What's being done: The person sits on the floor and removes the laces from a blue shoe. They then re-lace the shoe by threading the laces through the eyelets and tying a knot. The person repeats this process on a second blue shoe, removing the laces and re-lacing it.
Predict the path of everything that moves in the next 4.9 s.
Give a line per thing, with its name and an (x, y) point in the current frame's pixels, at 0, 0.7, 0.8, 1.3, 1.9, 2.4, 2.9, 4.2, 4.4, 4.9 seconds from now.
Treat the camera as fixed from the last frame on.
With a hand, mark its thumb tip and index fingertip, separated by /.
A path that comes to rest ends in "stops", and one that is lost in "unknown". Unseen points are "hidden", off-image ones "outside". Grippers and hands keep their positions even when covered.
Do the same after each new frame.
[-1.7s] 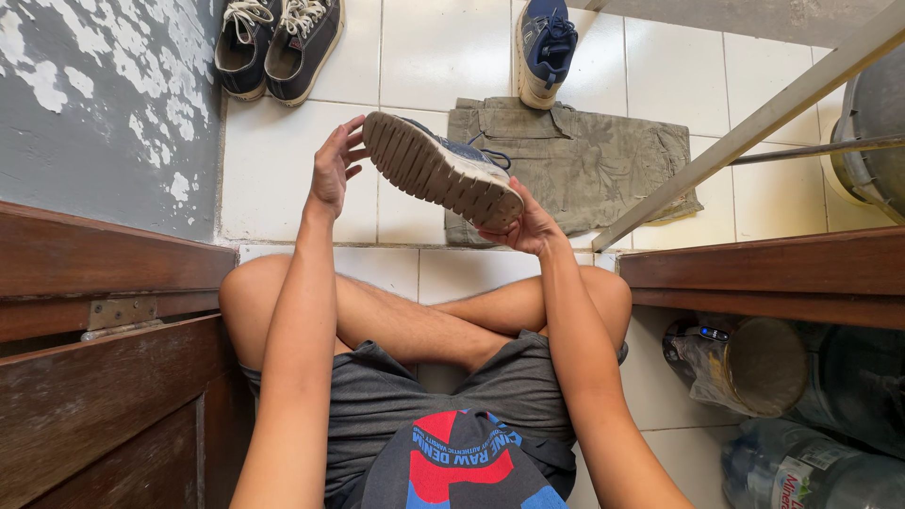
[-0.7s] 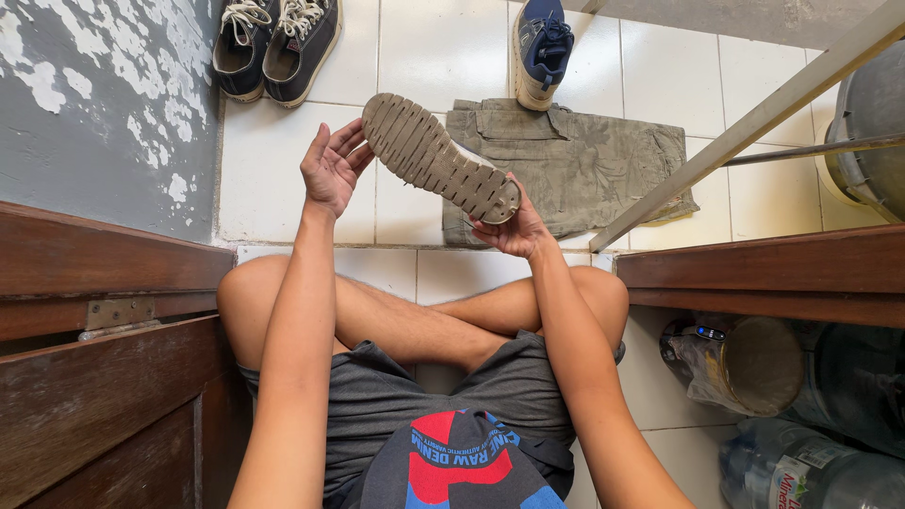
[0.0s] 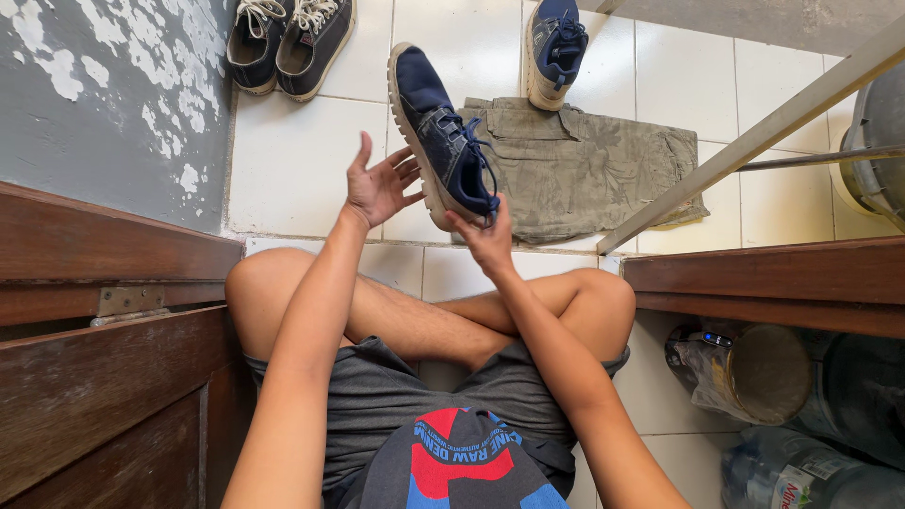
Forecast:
left hand: (363, 133)/(423, 146) (324, 140)/(371, 164) (334, 136)/(376, 160) (364, 135)/(395, 138) (417, 160)/(418, 149) (413, 153)/(425, 163) (445, 180)/(426, 148) (444, 187)/(427, 146) (444, 184)/(427, 145) (435, 184)/(426, 146)
right hand: (448, 215)/(472, 198) (444, 216)/(477, 196) (443, 216)/(476, 195) (443, 215)/(478, 190) (439, 212)/(478, 188) (446, 214)/(476, 189) (443, 211)/(489, 179) (431, 215)/(481, 183) stops

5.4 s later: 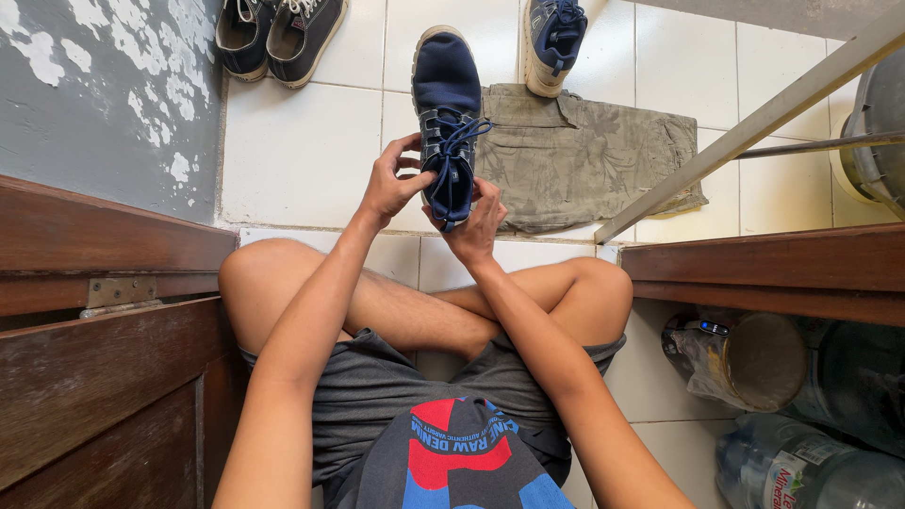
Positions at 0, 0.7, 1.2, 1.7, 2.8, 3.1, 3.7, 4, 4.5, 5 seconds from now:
navy blue sneaker: (447, 124) (431, 124) (318, 147) (291, 151) (294, 159) stops
navy blue sneaker: (554, 44) (554, 44) (554, 44) (554, 44) (554, 44) (554, 44) (554, 44) (550, 28) (497, 75) (431, 127)
left hand: (433, 176)/(424, 135) (419, 167)/(408, 135) (298, 163)/(305, 164) (265, 169)/(270, 166) (426, 204)/(441, 189) (429, 205)/(436, 178) (437, 175)/(438, 157) (439, 176)/(440, 160) (440, 186)/(441, 173) (439, 187)/(411, 179)
right hand: (422, 208)/(475, 176) (413, 211)/(455, 173) (317, 227)/(341, 182) (296, 227)/(310, 189) (465, 213)/(472, 201) (491, 172)/(502, 154) (528, 95)/(560, 54) (544, 72)/(556, 55) (500, 157)/(514, 140) (452, 223)/(456, 213)

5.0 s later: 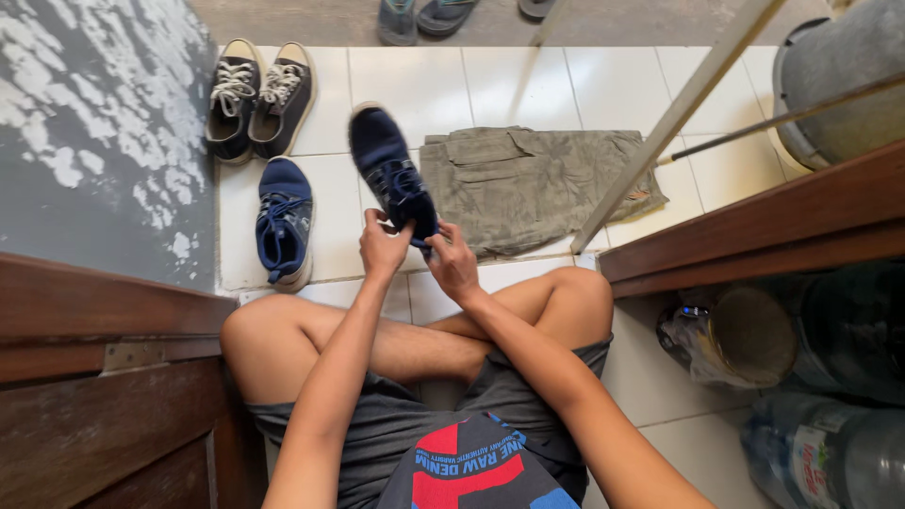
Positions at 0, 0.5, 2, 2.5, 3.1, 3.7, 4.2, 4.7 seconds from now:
navy blue sneaker: (393, 174) (406, 172) (419, 184) (410, 187) (418, 182) (418, 181) (452, 170) (432, 176)
left hand: (410, 224)/(385, 221) (402, 223)/(388, 212) (392, 213)/(398, 207) (405, 214)/(406, 208) (378, 205)/(416, 210) (387, 207)/(416, 209) (399, 220)/(387, 213) (425, 235)/(421, 206)
right hand: (427, 253)/(428, 242) (421, 245)/(441, 229) (455, 241)/(453, 250) (449, 227)/(448, 212) (473, 206)/(436, 219) (473, 208)/(434, 219) (446, 224)/(477, 219) (429, 236)/(461, 225)

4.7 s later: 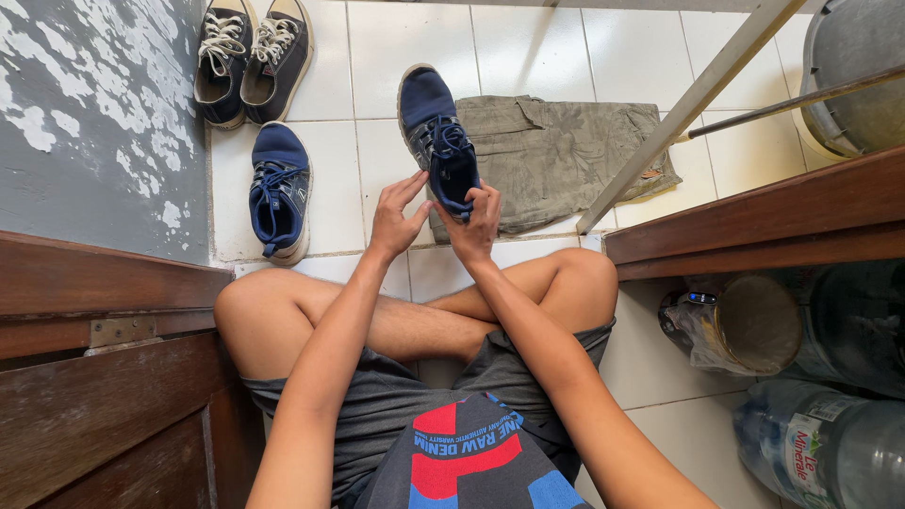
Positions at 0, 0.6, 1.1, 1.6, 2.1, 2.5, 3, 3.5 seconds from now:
navy blue sneaker: (438, 141) (409, 152) (400, 145) (401, 143) (422, 156) (419, 166) stops
left hand: (430, 204)/(426, 173) (415, 198)/(399, 177) (410, 195)/(396, 174) (408, 189)/(388, 166) (416, 197)/(413, 176) (410, 201)/(410, 188) (414, 201)/(411, 195) (412, 181)/(404, 164)
right hand: (434, 205)/(467, 195) (431, 214)/(420, 214) (429, 214)/(418, 216) (442, 208)/(432, 206) (421, 215)/(442, 203) (419, 221)/(434, 207) (420, 230)/(433, 208) (433, 182)/(444, 162)

